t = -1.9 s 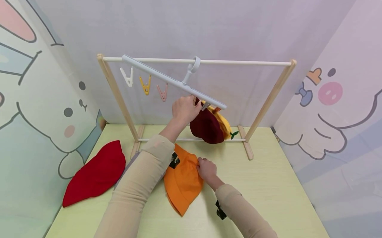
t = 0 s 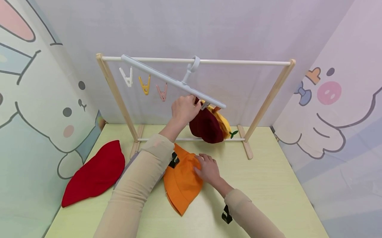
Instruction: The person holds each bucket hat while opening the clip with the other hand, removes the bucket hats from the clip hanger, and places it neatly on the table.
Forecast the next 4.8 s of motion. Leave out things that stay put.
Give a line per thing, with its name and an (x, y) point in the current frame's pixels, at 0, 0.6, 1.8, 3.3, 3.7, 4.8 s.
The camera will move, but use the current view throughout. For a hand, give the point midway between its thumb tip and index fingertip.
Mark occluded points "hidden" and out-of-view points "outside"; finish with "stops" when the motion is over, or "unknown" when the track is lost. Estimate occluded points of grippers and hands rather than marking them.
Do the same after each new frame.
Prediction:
right hand: (195, 164) (196, 160) (210, 142) (219, 133) stops

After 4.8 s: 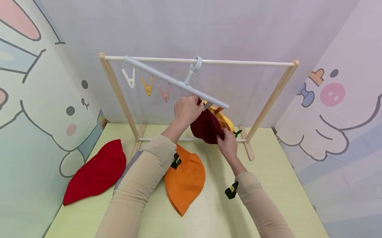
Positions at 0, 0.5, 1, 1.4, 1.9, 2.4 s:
maroon bucket hat: (207, 127) (208, 127) (210, 131) (213, 132) (216, 135) (218, 137)
right hand: (220, 134) (222, 133) (225, 133) (226, 134) (230, 136) (233, 137)

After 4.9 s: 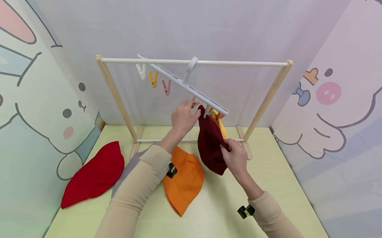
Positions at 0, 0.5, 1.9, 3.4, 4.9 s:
maroon bucket hat: (212, 144) (210, 145) (208, 150) (206, 151) (213, 156)
left hand: (197, 106) (204, 110) (211, 113) (206, 113) (211, 114)
right hand: (223, 145) (220, 146) (214, 150) (215, 151) (226, 152)

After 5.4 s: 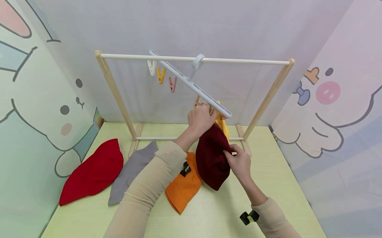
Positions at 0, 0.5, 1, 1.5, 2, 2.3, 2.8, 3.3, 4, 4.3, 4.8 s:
maroon bucket hat: (213, 157) (215, 160) (215, 161) (216, 164) (216, 166) (217, 167) (217, 168) (218, 170) (219, 172) (220, 175) (220, 175)
right hand: (226, 151) (227, 153) (227, 155) (229, 155) (229, 157) (231, 158) (233, 160) (236, 163) (236, 168) stops

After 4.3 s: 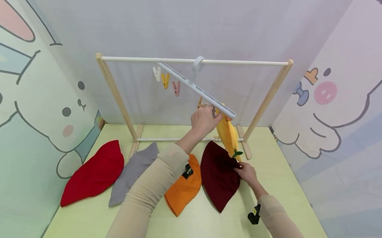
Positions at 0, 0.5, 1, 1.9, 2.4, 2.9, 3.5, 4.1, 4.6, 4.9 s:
right hand: (237, 170) (238, 171) (238, 170) (240, 166) (240, 162) (240, 161) (239, 160) (237, 155) (234, 153) (233, 151)

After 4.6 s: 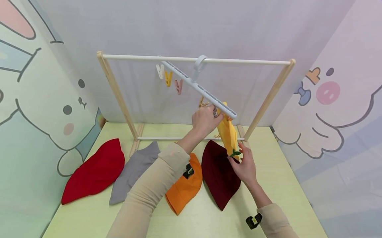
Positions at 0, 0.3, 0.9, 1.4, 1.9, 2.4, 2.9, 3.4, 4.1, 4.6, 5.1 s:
yellow bucket hat with green sprout: (227, 135) (227, 135) (229, 135) (229, 135) (230, 136) (230, 139) (229, 142) (227, 144) (226, 148) stops
right hand: (235, 152) (235, 150) (238, 149) (238, 149) (242, 147) (243, 147) (241, 149) (238, 155) (236, 157) stops

